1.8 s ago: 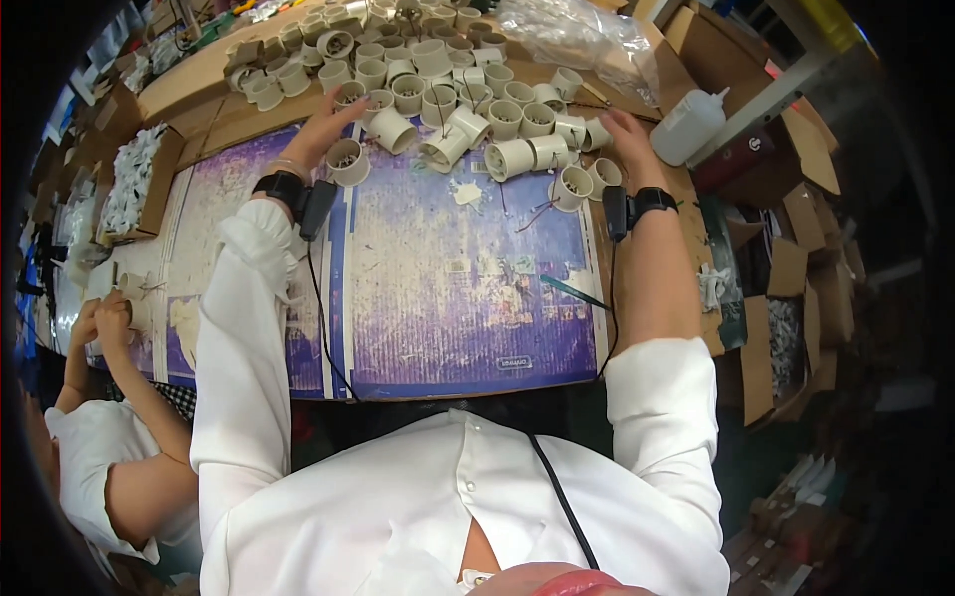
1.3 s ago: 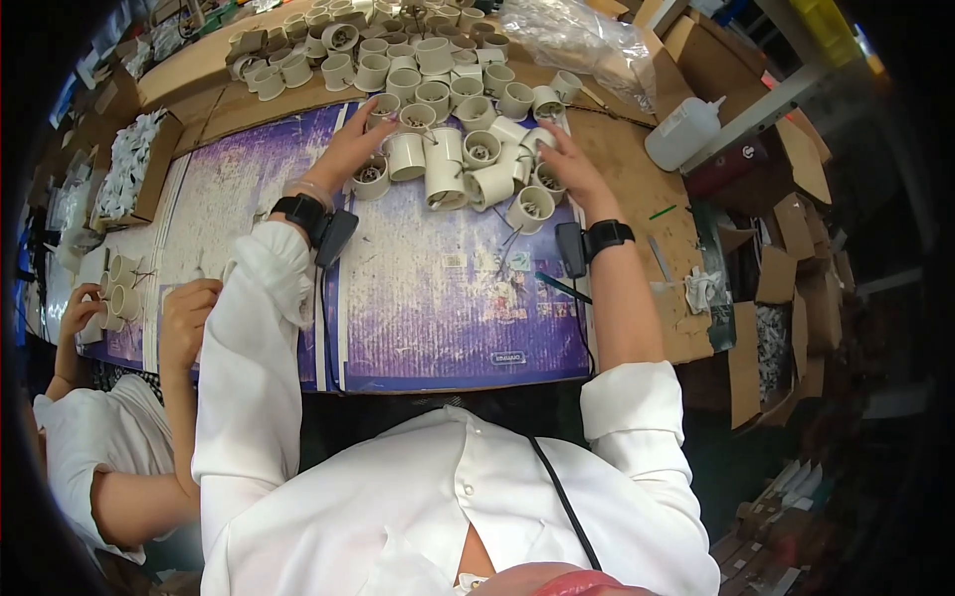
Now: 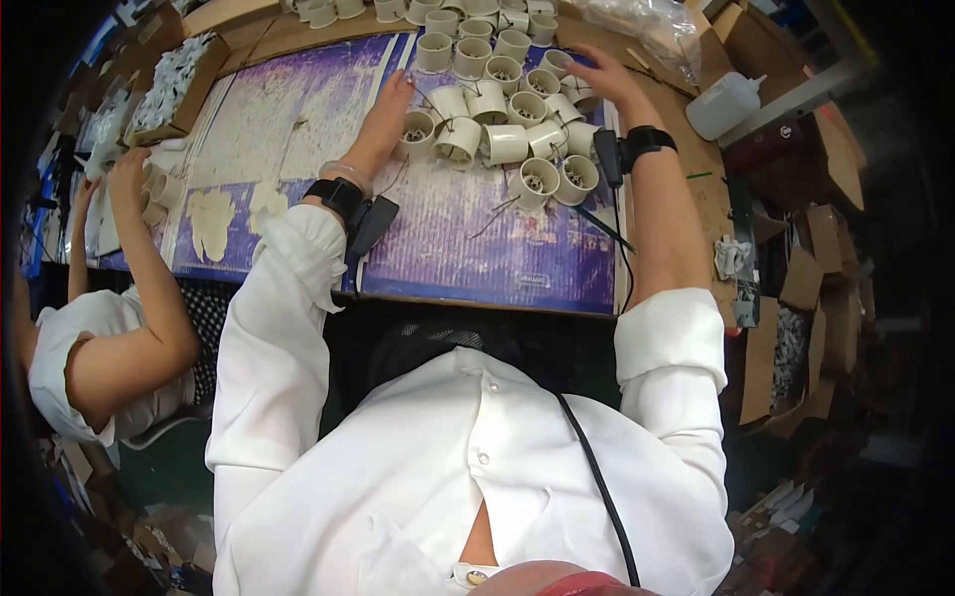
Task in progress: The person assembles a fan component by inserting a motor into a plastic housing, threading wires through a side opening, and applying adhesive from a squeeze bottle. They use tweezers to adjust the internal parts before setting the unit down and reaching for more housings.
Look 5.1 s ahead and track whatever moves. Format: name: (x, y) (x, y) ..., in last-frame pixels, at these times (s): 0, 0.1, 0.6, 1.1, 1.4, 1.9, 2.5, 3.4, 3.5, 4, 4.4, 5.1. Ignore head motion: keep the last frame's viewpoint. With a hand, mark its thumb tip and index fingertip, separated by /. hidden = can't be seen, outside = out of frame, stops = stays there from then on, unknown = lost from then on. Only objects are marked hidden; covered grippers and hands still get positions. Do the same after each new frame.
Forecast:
cream plastic fan housing with wires: (416, 133) (425, 133) (386, 160) (419, 200) (439, 213) (450, 226) (434, 228) (435, 221) (434, 225) (435, 232) (435, 233) (453, 242)
left hand: (414, 85)/(406, 72) (421, 101)/(411, 84) (398, 154)/(387, 121) (431, 170)/(456, 153) (428, 164)/(465, 161) (448, 177)/(476, 175) (453, 197)/(466, 166) (459, 225)/(463, 175) (460, 232)/(464, 181) (457, 240)/(470, 196) (460, 237)/(468, 191) (479, 249)/(485, 197)
right hand: (565, 66)/(571, 49) (578, 64)/(584, 45) (526, 194)/(529, 162) (451, 219)/(483, 159) (463, 217)/(487, 169) (486, 210)/(483, 192) (485, 213)/(481, 201) (479, 228)/(483, 213) (487, 221)/(491, 205) (487, 201)/(486, 190) (489, 211)/(490, 208) (493, 202)/(495, 203)

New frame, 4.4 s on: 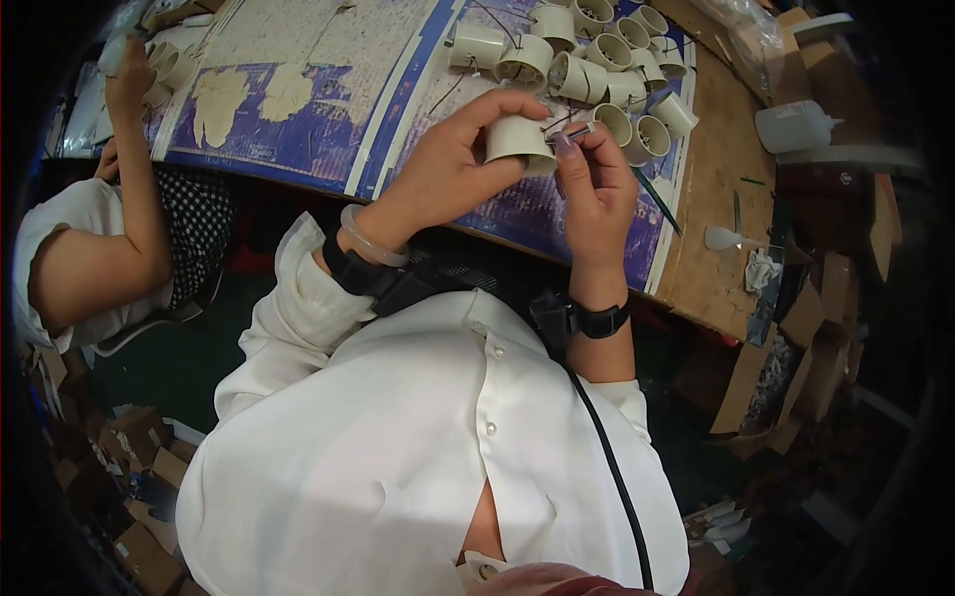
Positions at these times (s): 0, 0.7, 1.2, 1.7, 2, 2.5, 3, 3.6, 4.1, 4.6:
cream plastic fan housing with wires: (519, 145) (533, 160) (522, 148) (526, 149) (521, 151) (530, 183) (504, 152) (519, 164) stops
dark green tweezers: (657, 200) (657, 200) (657, 200) (657, 200) (657, 200) (657, 200) (651, 191) (609, 208) (621, 208) (596, 190)
left hand: (515, 162)/(540, 114) (532, 182)/(551, 128) (528, 172)/(549, 121) (523, 170)/(561, 137) (524, 182)/(547, 127) (522, 177)/(550, 159) (525, 184)/(508, 120) (526, 196)/(528, 133) (525, 198)/(534, 138) (524, 196)/(535, 137)
right hand: (557, 143)/(558, 140) (564, 135)/(564, 137) (560, 154)/(563, 150) (564, 158)/(569, 152) (557, 168)/(562, 163) (549, 198)/(532, 187) (660, 206)/(669, 191) (643, 230)/(642, 208) (594, 201)/(593, 190) (552, 187)/(557, 178)

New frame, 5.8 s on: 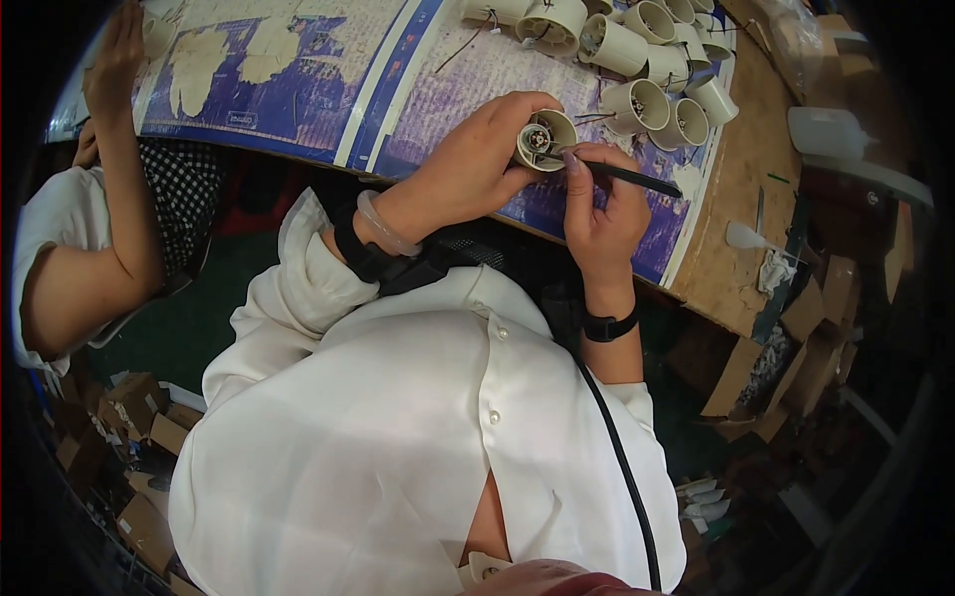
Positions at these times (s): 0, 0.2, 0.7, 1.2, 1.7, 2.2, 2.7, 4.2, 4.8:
cream plastic fan housing with wires: (545, 140) (544, 140) (543, 140) (539, 139) (474, 97) (424, 70) stops
cream plastic fan housing with wires: (637, 107) (637, 107) (637, 107) (637, 107) (637, 107) (637, 107) (639, 104) (586, 141) (585, 139)
dark green tweezers: (618, 173) (617, 171) (618, 178) (616, 174) (657, 200) (707, 237) stops
right hand: (572, 159)/(578, 150) (572, 159)/(578, 150) (573, 163)/(580, 155) (565, 157)/(570, 151) (665, 213)/(667, 201) (670, 152)/(681, 135) (632, 116)/(676, 79) (597, 154)/(620, 137) (588, 147)/(609, 132)

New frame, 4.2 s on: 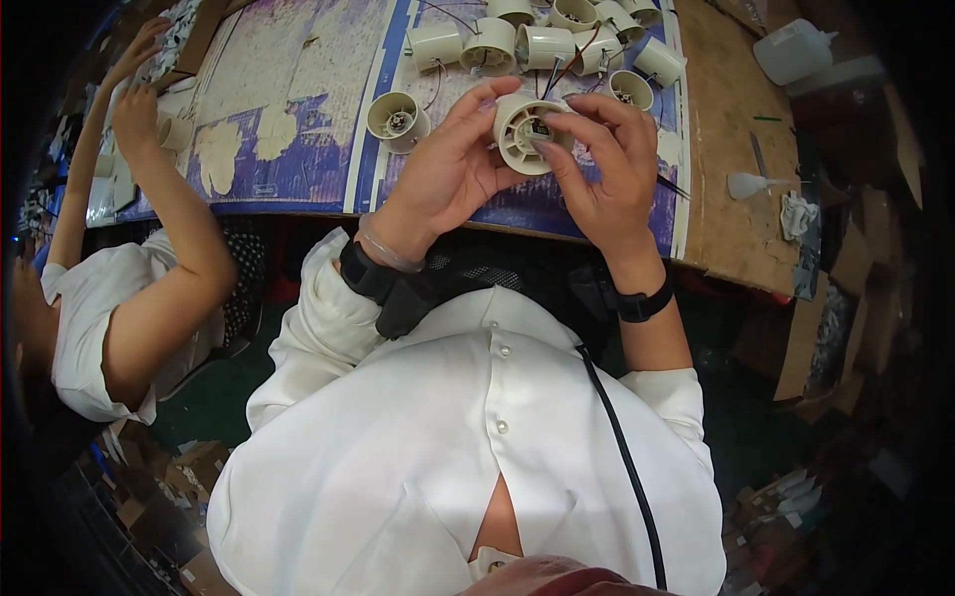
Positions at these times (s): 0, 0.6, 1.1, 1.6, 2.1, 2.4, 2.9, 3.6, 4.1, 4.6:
cream plastic fan housing with wires: (530, 134) (529, 133) (530, 130) (522, 130) (519, 132) (513, 132) (510, 140) (519, 161) stops
left hand: (479, 98)/(514, 84) (504, 114)/(524, 88) (503, 110)/(522, 85) (501, 113)/(520, 87) (505, 117)/(517, 89) (516, 130)/(516, 90) (514, 162)/(523, 102) (510, 203)/(480, 197) (500, 203)/(486, 197) (500, 196)/(486, 191)
right hand: (546, 143)/(554, 119) (541, 141)/(550, 120) (541, 146)/(543, 129) (538, 146)/(542, 132) (538, 148)/(540, 133) (531, 155)/(531, 141) (561, 150)/(563, 124) (554, 188)/(563, 177) (549, 177)/(548, 165) (548, 177)/(547, 171)

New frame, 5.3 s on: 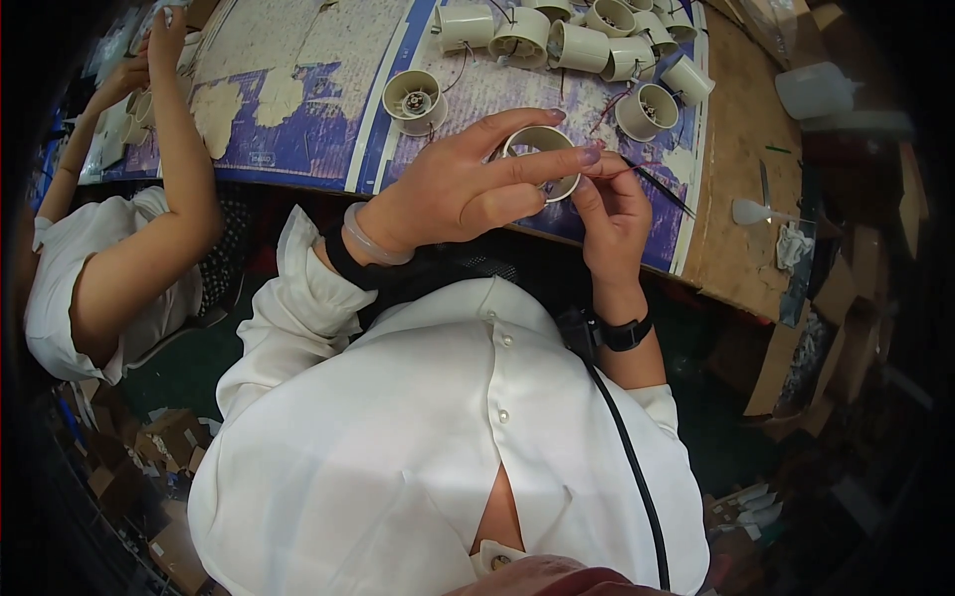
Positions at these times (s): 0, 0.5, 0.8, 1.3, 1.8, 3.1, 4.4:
cream plastic fan housing with wires: (539, 162) (529, 154) (532, 159) (531, 142) (536, 166) stops
dark green tweezers: (660, 185) (660, 185) (660, 185) (660, 185) (660, 185) (646, 187) (597, 199)
left hand: (529, 195)/(504, 187) (550, 181)/(516, 120) (549, 186)/(520, 123) (529, 171)/(536, 104) (540, 163)/(551, 135) (538, 197)/(558, 139) (538, 190)/(548, 141)
right hand: (570, 179)/(574, 167) (579, 177)/(581, 166) (578, 174)/(577, 166) (571, 185)/(573, 172) (558, 198)/(551, 181) (595, 184)/(605, 172) (565, 188)/(567, 181)

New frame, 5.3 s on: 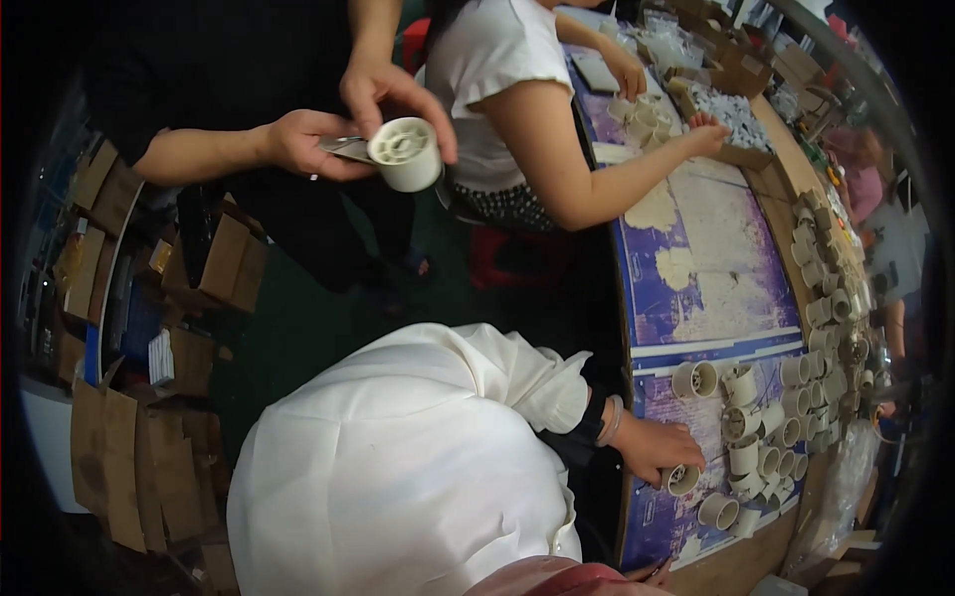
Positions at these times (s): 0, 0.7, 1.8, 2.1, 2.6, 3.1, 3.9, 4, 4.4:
right hand: (660, 563)/(670, 559) (662, 575)/(669, 575) outside/(674, 594) (694, 558)/(742, 549) (714, 590)/(765, 548) (715, 580)/(760, 553) (647, 453)/(648, 457) (641, 430)/(644, 439) (643, 348)/(646, 350)

